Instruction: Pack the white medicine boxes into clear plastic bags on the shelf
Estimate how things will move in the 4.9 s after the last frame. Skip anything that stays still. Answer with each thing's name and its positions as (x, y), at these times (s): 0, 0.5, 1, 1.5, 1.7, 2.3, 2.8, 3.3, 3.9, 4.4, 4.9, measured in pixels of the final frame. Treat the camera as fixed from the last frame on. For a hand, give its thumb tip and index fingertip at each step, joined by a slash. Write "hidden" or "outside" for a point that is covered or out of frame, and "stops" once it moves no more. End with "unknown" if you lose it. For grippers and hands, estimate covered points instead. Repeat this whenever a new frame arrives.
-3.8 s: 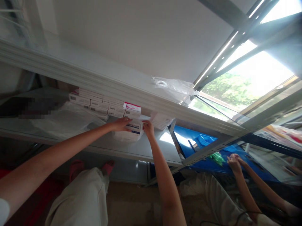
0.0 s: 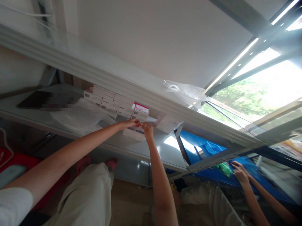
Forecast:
left hand: (140, 124)/(138, 126) (137, 124)/(139, 125) (130, 124)/(131, 126) (129, 131)/(128, 123) (128, 133)/(128, 128) (125, 136)/(125, 122) (132, 124)/(133, 124) (131, 122)/(131, 125) (130, 124)/(130, 124) (132, 125)/(132, 125) (130, 123)/(130, 123)
right hand: (143, 124)/(139, 126) (141, 124)/(139, 124) (147, 129)/(149, 133) unknown

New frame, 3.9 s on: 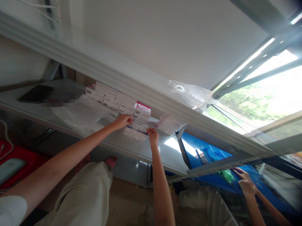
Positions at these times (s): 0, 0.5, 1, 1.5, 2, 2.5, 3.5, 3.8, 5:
white medicine boxes wrapped in a clear bag: (137, 132) (137, 132) (137, 130) (137, 130) (137, 130) (137, 130) (137, 129) (137, 129) (168, 135)
left hand: (131, 123)/(131, 123) (133, 125)/(134, 124) (132, 122)/(131, 122) (131, 123)/(131, 123) (131, 124)/(130, 123) (131, 121)/(131, 121) (130, 136)/(133, 121) (129, 137)/(134, 123) unknown
right hand: (148, 129)/(147, 131) (147, 129)/(146, 130) (150, 129)/(149, 132) (149, 129)/(147, 131) (149, 130)/(148, 133) (147, 132)/(147, 134) (139, 139)/(145, 125) (139, 141)/(144, 127) (171, 141)/(175, 141)

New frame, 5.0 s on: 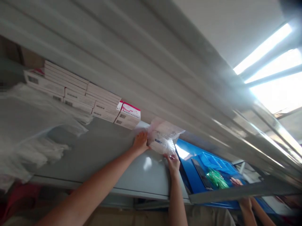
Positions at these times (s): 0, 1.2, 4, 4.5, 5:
right hand: (165, 153)/(169, 151) (166, 157)/(177, 151) (179, 150)/(177, 148) (182, 156)/(186, 151) (174, 158)/(175, 153)

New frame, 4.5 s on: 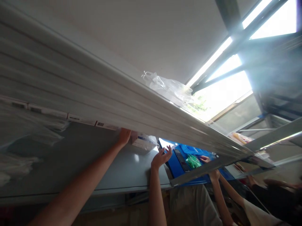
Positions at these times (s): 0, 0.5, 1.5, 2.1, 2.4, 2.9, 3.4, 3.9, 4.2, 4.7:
left hand: (138, 133)/(139, 134) (130, 145)/(133, 143) outside outside outside outside outside unknown
right hand: (163, 148)/(167, 143) (156, 152)/(157, 147) (19, 176)/(2, 173) (48, 170)/(37, 167) (31, 171)/(19, 167) (15, 166)/(2, 158) outside outside outside outside

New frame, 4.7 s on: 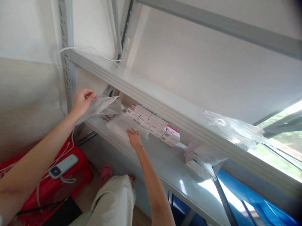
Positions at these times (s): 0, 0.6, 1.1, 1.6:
empty clear plastic bag: (101, 107) (116, 127) (152, 151) (170, 157)
left hand: (96, 94)/(95, 96) (128, 123)/(126, 124) (163, 139)/(160, 141) (170, 139)/(170, 138)
right hand: (130, 135)/(124, 132) (137, 134)/(135, 129) (166, 153)/(166, 145) (172, 170)/(165, 159)

